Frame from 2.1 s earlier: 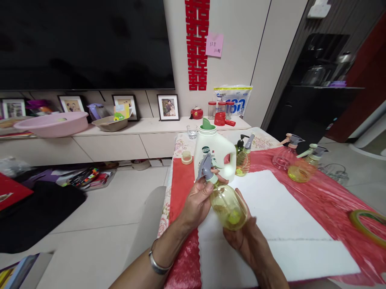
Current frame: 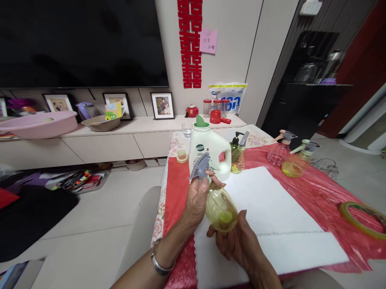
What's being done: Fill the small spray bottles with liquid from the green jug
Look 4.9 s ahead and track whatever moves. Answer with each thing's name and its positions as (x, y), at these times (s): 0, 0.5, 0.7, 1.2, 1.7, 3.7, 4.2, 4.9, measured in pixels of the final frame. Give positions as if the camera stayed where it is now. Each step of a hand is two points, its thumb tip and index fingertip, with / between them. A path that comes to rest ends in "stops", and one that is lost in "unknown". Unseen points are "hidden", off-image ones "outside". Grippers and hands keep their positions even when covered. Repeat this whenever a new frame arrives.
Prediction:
yellow spray bottle: (221, 210) (221, 206) (221, 208) (220, 207) (222, 223) hidden hidden hidden
grey and green spray head: (201, 167) (205, 164) (205, 164) (204, 167) (205, 174) hidden hidden (222, 135)
left hand: (209, 177)/(214, 176) (208, 173)/(215, 173) (208, 174)/(216, 174) (208, 176)/(213, 173) (207, 188)/(218, 182) unknown
right hand: (238, 210)/(213, 212) (235, 212)/(218, 198) (230, 219)/(219, 198) (231, 212)/(222, 198) (244, 224)/(217, 212) unknown

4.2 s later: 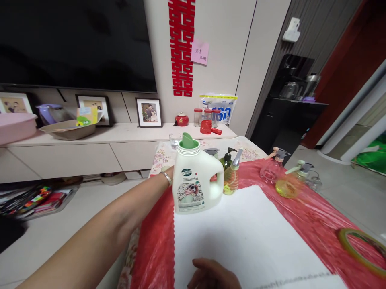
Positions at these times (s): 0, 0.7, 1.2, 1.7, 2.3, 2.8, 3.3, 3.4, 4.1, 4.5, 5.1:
ribbed yellow spray bottle: (289, 185) (289, 185) (289, 185) (290, 185) outside outside outside outside outside outside (278, 268)
grey and green spray head: (304, 168) (304, 168) (304, 168) (306, 168) (270, 239) (218, 271) (211, 249) (206, 249) (184, 261) (177, 236) (154, 236)

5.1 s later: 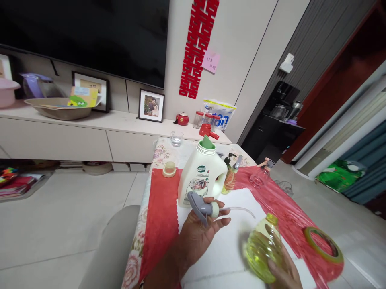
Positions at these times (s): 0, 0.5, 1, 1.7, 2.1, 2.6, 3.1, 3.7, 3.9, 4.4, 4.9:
ribbed yellow spray bottle: (264, 250) (274, 190) (241, 151) (232, 147) (232, 147) (231, 146) (230, 144) (230, 144) (230, 144) stops
grey and green spray head: (202, 209) (222, 225) stops
left hand: (213, 219)/(212, 204) (237, 235)/(236, 225) (235, 235)/(236, 226) (233, 236)/(236, 226) (233, 236)/(237, 227) (233, 236)/(238, 228) stops
right hand: (271, 255)/(270, 229) (272, 196)/(277, 174) (234, 163)/(241, 138) (230, 156)/(228, 132) (232, 155)/(227, 133) (234, 155)/(226, 131) (234, 152)/(224, 130) (233, 151)/(223, 130) (234, 151)/(222, 130) (234, 149)/(221, 129) (235, 147)/(221, 128)

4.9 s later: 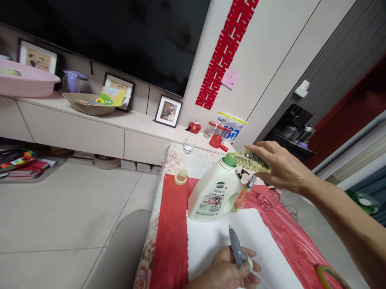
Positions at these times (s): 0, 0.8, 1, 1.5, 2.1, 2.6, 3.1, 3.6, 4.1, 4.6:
ribbed yellow spray bottle: (252, 161) (251, 159) (252, 159) (252, 159) (255, 166) (297, 254) (293, 284) (272, 278) (266, 277) (255, 265)
grey and green spray head: (238, 250) (238, 249) (238, 249) (238, 249) (235, 245) (227, 232) (223, 225) (236, 243) (235, 240) (230, 228)
left hand: (252, 265)/(252, 256) (252, 266)/(252, 255) (252, 266)/(252, 256) (252, 265)/(252, 256) (251, 258)/(247, 248) (244, 238)/(239, 227) (238, 232)/(236, 222) (255, 258)/(253, 248) (252, 254)/(252, 248) (241, 239)/(244, 233)
right hand: (257, 169)/(246, 148) (256, 166)/(245, 146) (256, 166)/(245, 146) (257, 165)/(245, 146) (251, 178)/(253, 153) (289, 268)/(294, 231) outside/(290, 260) outside/(269, 254) outside/(261, 248) (258, 287)/(250, 241)

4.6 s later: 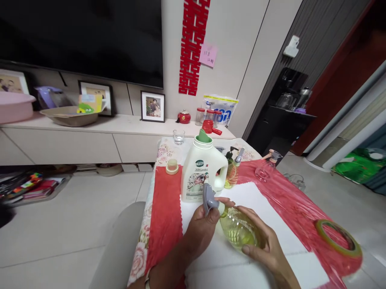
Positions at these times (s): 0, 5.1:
left hand: (219, 208)/(226, 203) (192, 151)/(194, 158)

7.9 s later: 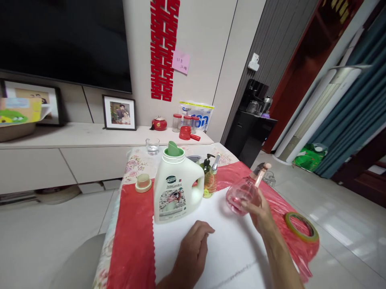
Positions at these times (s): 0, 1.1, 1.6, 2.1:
pink spray bottle: (242, 195) outside outside (213, 271)
grey and pink spray head: (261, 172) (189, 239) (183, 246) (187, 264)
left hand: (205, 236)/(214, 235) (201, 264)/(200, 223) (211, 269)/(197, 230) (212, 281)/(200, 238)

